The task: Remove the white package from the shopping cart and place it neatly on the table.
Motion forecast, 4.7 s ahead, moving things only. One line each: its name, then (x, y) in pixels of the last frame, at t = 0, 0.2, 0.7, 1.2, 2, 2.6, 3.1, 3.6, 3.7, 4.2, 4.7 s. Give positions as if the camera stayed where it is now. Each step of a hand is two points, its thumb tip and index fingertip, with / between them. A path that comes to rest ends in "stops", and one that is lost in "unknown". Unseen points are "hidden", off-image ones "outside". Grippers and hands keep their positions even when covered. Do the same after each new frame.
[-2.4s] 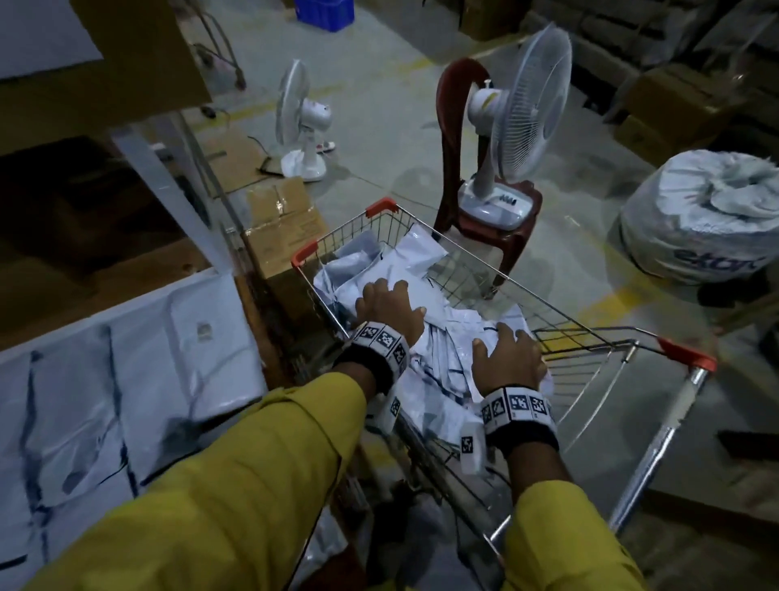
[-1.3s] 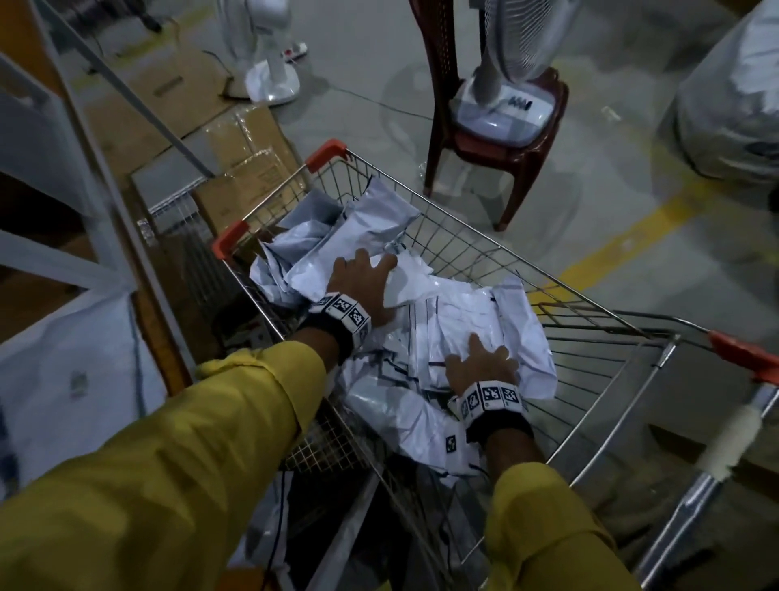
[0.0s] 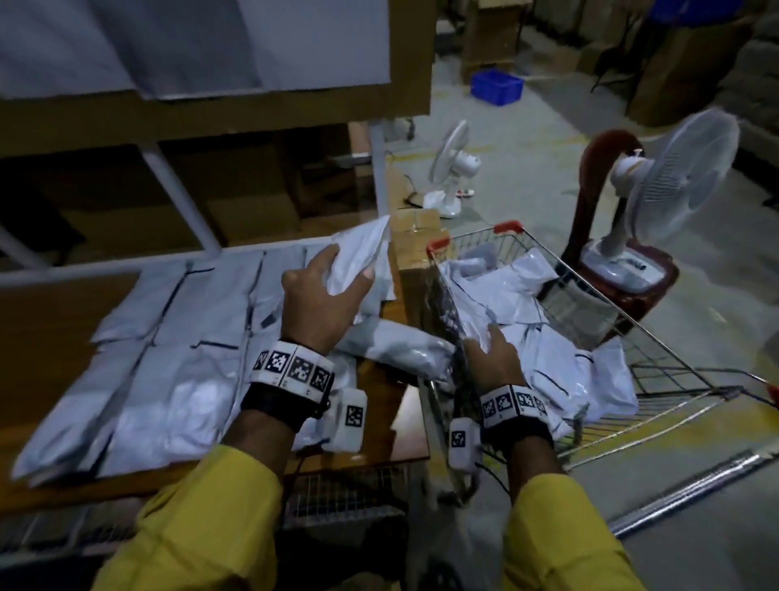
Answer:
white plastic package: (354, 258) (311, 291) (266, 312) (251, 339) (266, 374) (270, 374) (268, 371) (265, 377) stops
white plastic package: (472, 319) (441, 311) (413, 344) (390, 378) (335, 369) (324, 370) (327, 378) (319, 375) stops
glossy white plastic package: (399, 346) (391, 344) (376, 366) (363, 374) (384, 372) (375, 361) stops
left hand: (369, 267)/(335, 246) (326, 305)/(291, 284) (275, 325)/(244, 302) (254, 350)/(230, 330) (275, 393)/(249, 376) (254, 418)/(252, 375) (254, 400)/(250, 364) (286, 421)/(277, 373) (285, 423)/(274, 375) (275, 407)/(264, 374) (252, 393)/(242, 369)
right hand: (466, 337)/(487, 325) (440, 333)/(449, 330) (417, 380)/(425, 367) (380, 413)/(405, 392) (305, 395)/(344, 362) (293, 401)/(325, 364) (329, 387)/(359, 360) (304, 415)/(328, 370) (303, 416)/(330, 373) (293, 413)/(330, 372) (300, 396)/(337, 363)

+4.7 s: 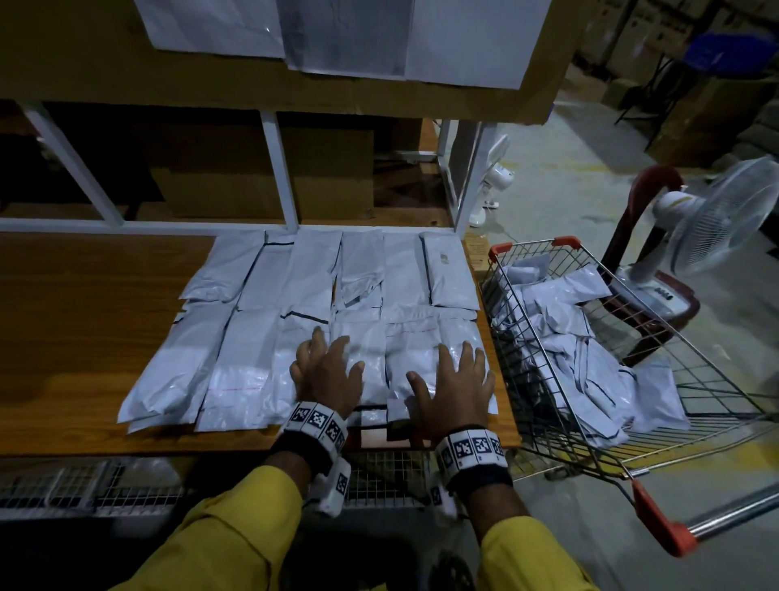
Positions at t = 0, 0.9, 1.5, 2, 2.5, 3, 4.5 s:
crinkled white plastic package: hidden hidden (587, 390) (567, 380) (562, 383) (569, 385) (635, 382)
white package with black stripe: hidden hidden (639, 351) (607, 363) (607, 363) (614, 357) (691, 338)
left hand: (359, 365)/(347, 342) (629, 346)/(614, 322) (582, 373)/(567, 349) (578, 389)/(552, 365) (574, 401)/(558, 363) (572, 408)/(561, 365) (609, 386)/(579, 306)
right hand: (413, 373)/(443, 347) (683, 366)/(700, 361) (629, 352)/(644, 353) (587, 372)/(601, 375) (592, 373)/(616, 365) (610, 364)/(618, 366) (674, 366)/(688, 333)

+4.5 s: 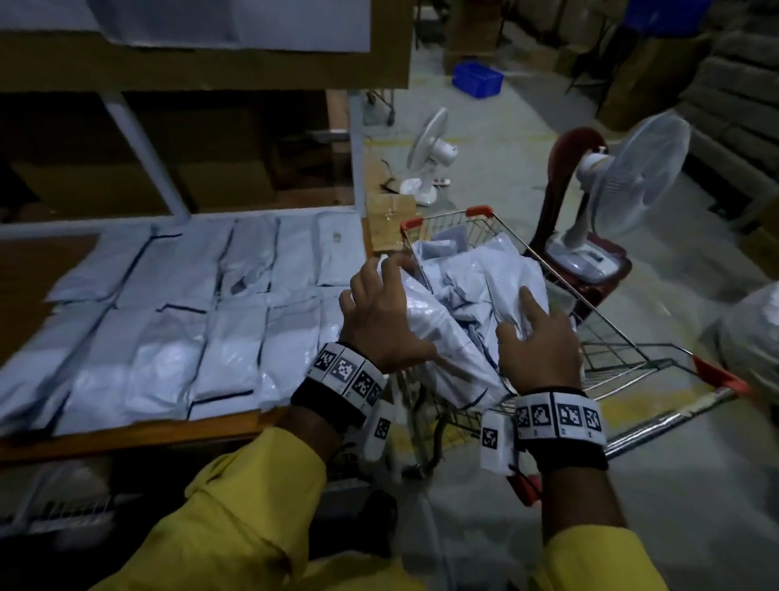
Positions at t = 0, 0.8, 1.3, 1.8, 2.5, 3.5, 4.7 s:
crinkled white plastic package: (444, 341) (181, 415) (88, 385) (108, 379) (107, 364) stops
white package with black stripe: (514, 292) (323, 313) (256, 319) (254, 317) (238, 333) stops
left hand: (436, 348)/(408, 270) (162, 426)/(135, 336) (85, 380)/(120, 312) (100, 374)/(139, 310) (74, 336)/(99, 280) (179, 306)/(185, 268) (479, 280)/(473, 254)
right hand: (506, 322)/(526, 288) (306, 354)/(333, 305) (223, 335)/(256, 304) (221, 331)/(253, 306) (202, 343)/(234, 315) (285, 341)/(324, 315) (516, 302)/(541, 296)

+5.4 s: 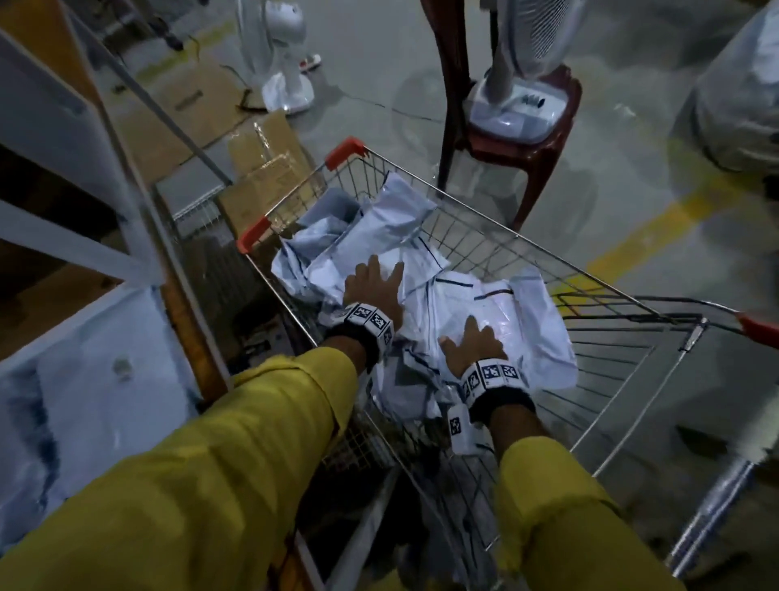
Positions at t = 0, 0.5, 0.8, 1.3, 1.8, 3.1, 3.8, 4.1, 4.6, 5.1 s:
white package with black stripe: (408, 271) (409, 270) (409, 269) (374, 267) (171, 462) outside outside outside outside outside
white package with black stripe: (454, 311) (454, 308) (466, 312) (478, 311) (416, 372) outside (45, 402) (50, 403) (58, 423) (58, 423)
left hand: (403, 305)/(399, 260) (407, 304)/(402, 264) (416, 292)/(399, 265) (383, 317)/(351, 280) (188, 526)/(158, 445) outside outside outside outside outside
right hand: (442, 334)/(475, 315) (428, 331)/(454, 308) (446, 326)/(464, 313) (456, 363)/(476, 338) (382, 499)/(411, 442) outside (8, 484)/(56, 448) (31, 499)/(62, 440) outside/(63, 419) outside/(48, 452)

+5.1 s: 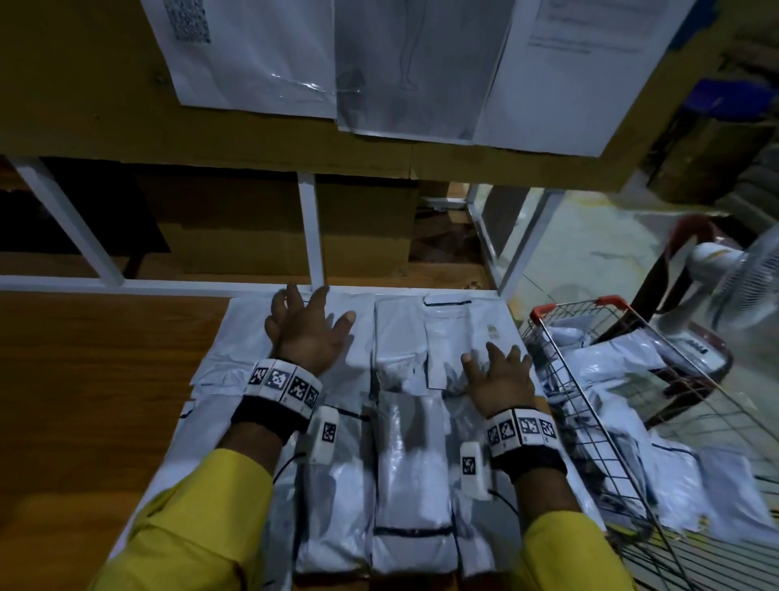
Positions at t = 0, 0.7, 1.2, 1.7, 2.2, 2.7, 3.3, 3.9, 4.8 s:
white plastic package: hidden hidden hidden (680, 413) (633, 409) (625, 414) (653, 402) (696, 357) (573, 423)
white plastic package: hidden hidden hidden (717, 449) (662, 436) (654, 439) (708, 438) outside (663, 469)
left hand: (350, 309)/(324, 285) (585, 407)/(549, 363) outside/(741, 384) (689, 414)/(664, 387) (645, 434)/(626, 413) (636, 435)/(615, 404) (670, 411)/(636, 392) (709, 387)/(665, 351) (593, 471)/(527, 417)
right hand: (466, 355)/(493, 343) (650, 457)/(653, 438) outside (750, 458)/(765, 459) (652, 450)/(655, 456) (644, 457)/(660, 449) (716, 451)/(715, 447) (776, 449)/outside (689, 517)/(671, 473)

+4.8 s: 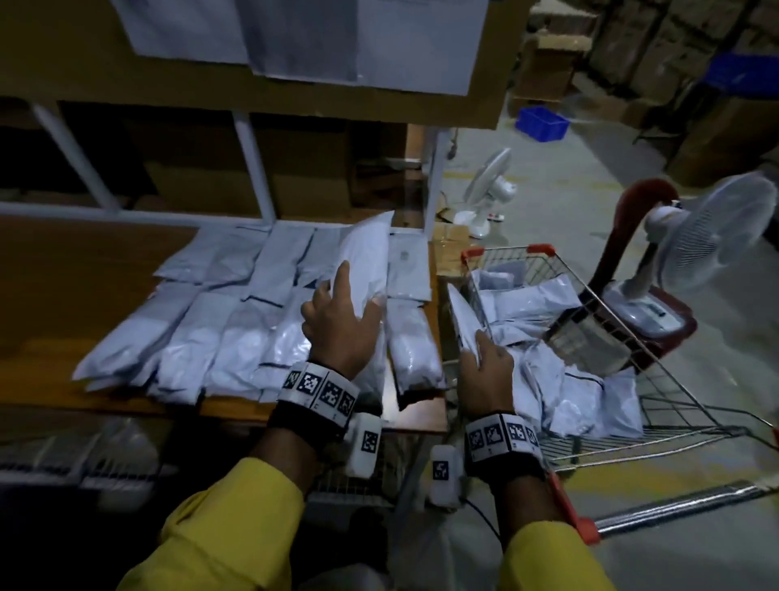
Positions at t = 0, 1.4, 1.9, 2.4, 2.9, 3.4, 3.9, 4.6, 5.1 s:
white plastic package: (364, 262) (225, 308) (257, 326) (265, 328) (267, 330) (267, 330) (267, 330) (267, 330) hidden
white plastic package: (465, 323) (354, 314) (345, 330) (346, 329) (343, 332) (343, 332) hidden hidden hidden
left hand: (375, 295)/(341, 263) (206, 329)/(181, 300) (242, 349)/(220, 316) (246, 349)/(234, 321) (247, 344)/(238, 322) (247, 315)/(240, 302) (386, 305)/(381, 279) (548, 294)/(540, 274) (532, 321)/(519, 310)
right hand: (465, 347)/(479, 332) (338, 347)/(357, 325) (334, 361)/(355, 336) (327, 356)/(356, 333) (325, 357)/(352, 332) (331, 344)/(363, 326) (456, 349)/(481, 339) (585, 346)/(608, 346) (552, 351)/(568, 358)

